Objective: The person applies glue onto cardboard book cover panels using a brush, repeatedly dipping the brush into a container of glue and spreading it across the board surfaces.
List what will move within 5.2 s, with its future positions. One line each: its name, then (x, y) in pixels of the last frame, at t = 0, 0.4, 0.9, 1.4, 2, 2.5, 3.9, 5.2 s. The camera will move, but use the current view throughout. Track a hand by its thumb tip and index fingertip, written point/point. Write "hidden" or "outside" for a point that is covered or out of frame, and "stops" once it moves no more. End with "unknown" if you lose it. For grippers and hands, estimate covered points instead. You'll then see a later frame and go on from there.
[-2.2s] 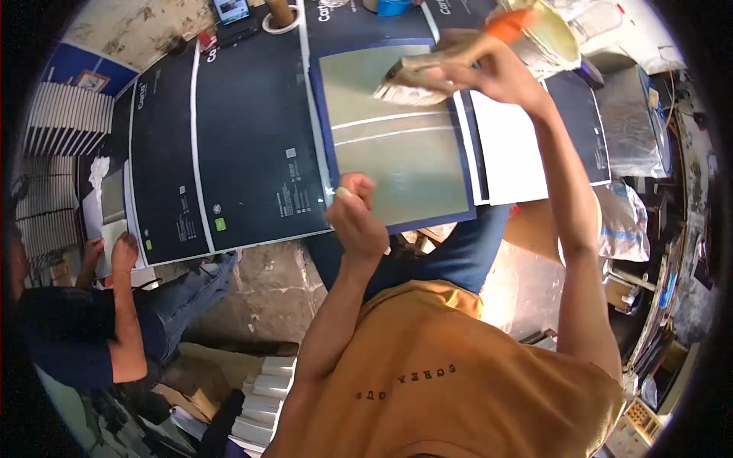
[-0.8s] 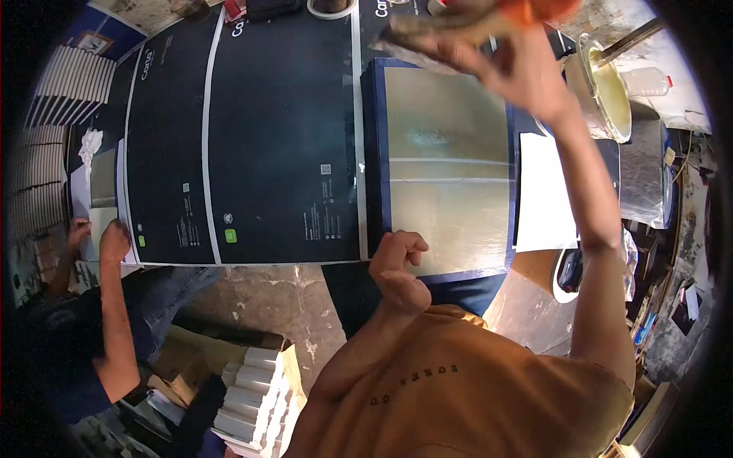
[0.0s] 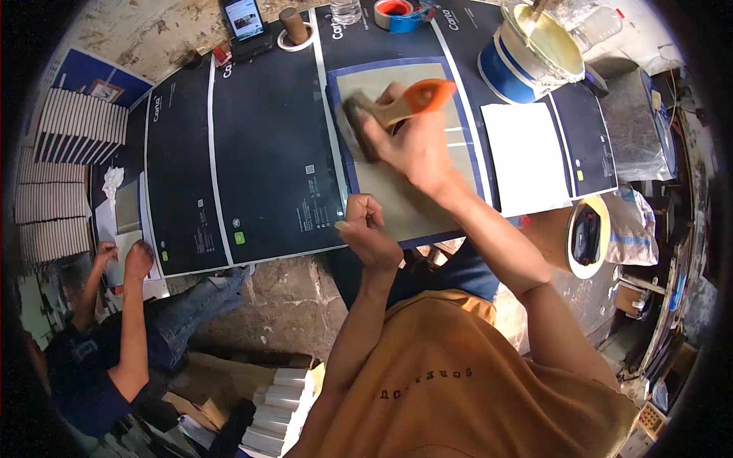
wide glue brush with orange-tipped handle: (387, 112) (531, 95) (370, 56) (380, 23) (463, 51) (523, 94) (345, 157) (383, 289)
left hand: (341, 229)/(379, 214) (351, 216)/(385, 215) (355, 214)/(385, 213) (349, 216)/(385, 211) (362, 213)/(392, 216) (361, 210)/(391, 212) (414, 33)/(394, 41) (422, 40)/(384, 61)
right hand: (367, 116)/(384, 111) (498, 84)/(508, 88) (357, 66)/(359, 57) (374, 16)/(371, 7) (460, 39)/(462, 37) (508, 89)/(513, 94) (351, 158)/(331, 145) (387, 276)/(371, 265)

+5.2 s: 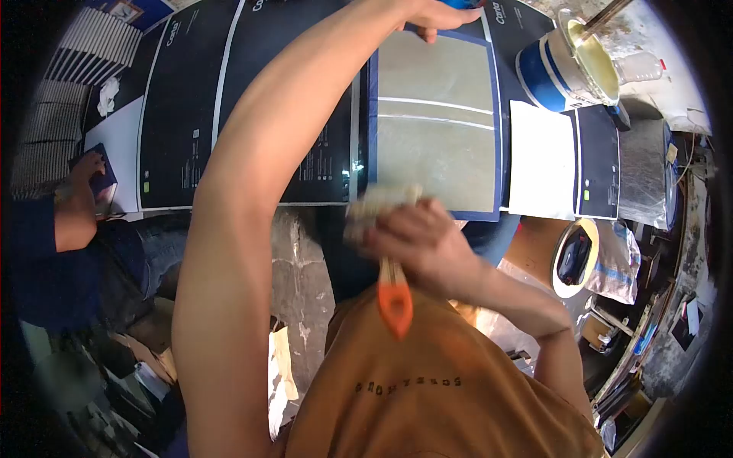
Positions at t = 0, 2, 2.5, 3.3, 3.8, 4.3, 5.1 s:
wide glue brush with orange-tipped handle: (389, 254) (425, 238) (440, 291) (407, 298) (510, 275) (542, 255) (559, 283)
right hand: (396, 241)/(382, 225) (434, 234)/(417, 217) (451, 278)/(434, 262) (416, 287)/(402, 269) (505, 269)/(495, 250) (541, 253)/(528, 232) (556, 292)/(553, 274)

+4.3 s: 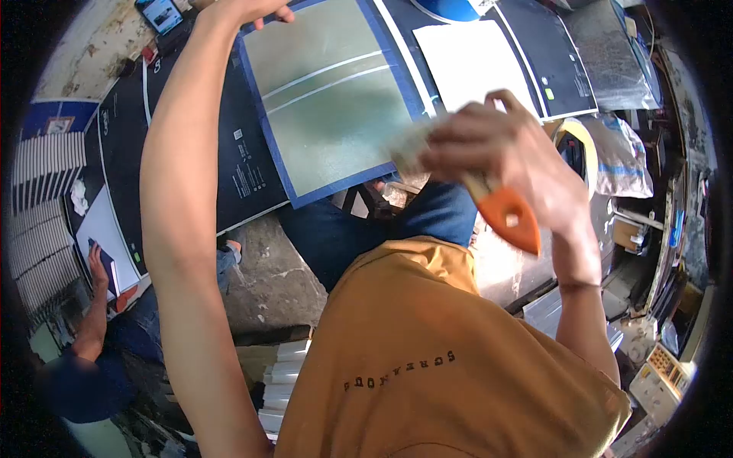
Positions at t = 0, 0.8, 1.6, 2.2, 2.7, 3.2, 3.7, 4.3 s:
wide glue brush with orange-tipped handle: (464, 179) (513, 205) (394, 27) outside (256, 11) outside outside outside
left hand: outside (309, 11)/(290, 4) (295, 174)/(274, 135) (299, 171)/(275, 134) (297, 168)/(274, 131) (300, 172)/(276, 133) (307, 172)/(281, 134) (311, 172)/(285, 132)
right hand: (460, 176)/(433, 158) (512, 218)/(500, 196) (373, 22)/(390, 21) outside outside outside outside outside

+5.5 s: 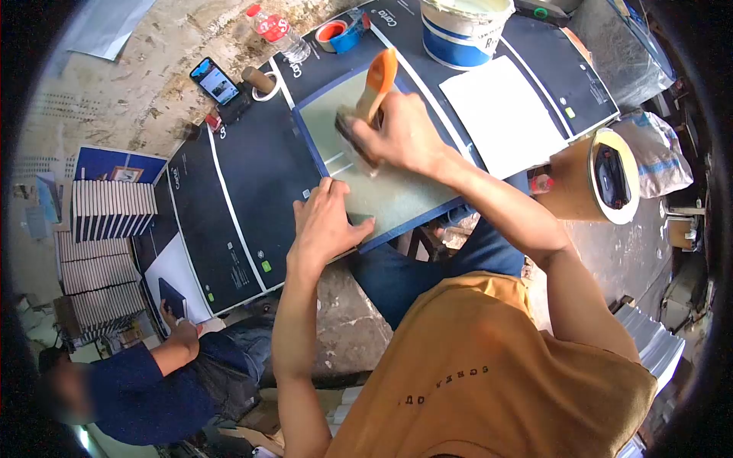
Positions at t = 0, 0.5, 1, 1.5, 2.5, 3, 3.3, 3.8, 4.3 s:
wide glue brush with orange-tipped handle: (364, 114) (434, 143) (617, 176) (604, 159) (355, 146) (379, 268) (407, 239) (320, 131) (476, 52)
blue-edged cardboard book cover: (373, 147) (373, 147) (373, 147) (346, 159) (350, 162) stops
left hand: (368, 222)/(344, 193) (367, 220)/(346, 191) (324, 164)/(302, 156) (297, 180)/(296, 181) stops
right hand: (361, 111)/(381, 122) (431, 140)/(438, 139) (619, 161)/(619, 163) (609, 144)/(607, 144) (350, 165)/(346, 153) (383, 261)/(355, 255) (421, 242)/(408, 241) (311, 137)/(331, 133) (445, 49)/(455, 52)

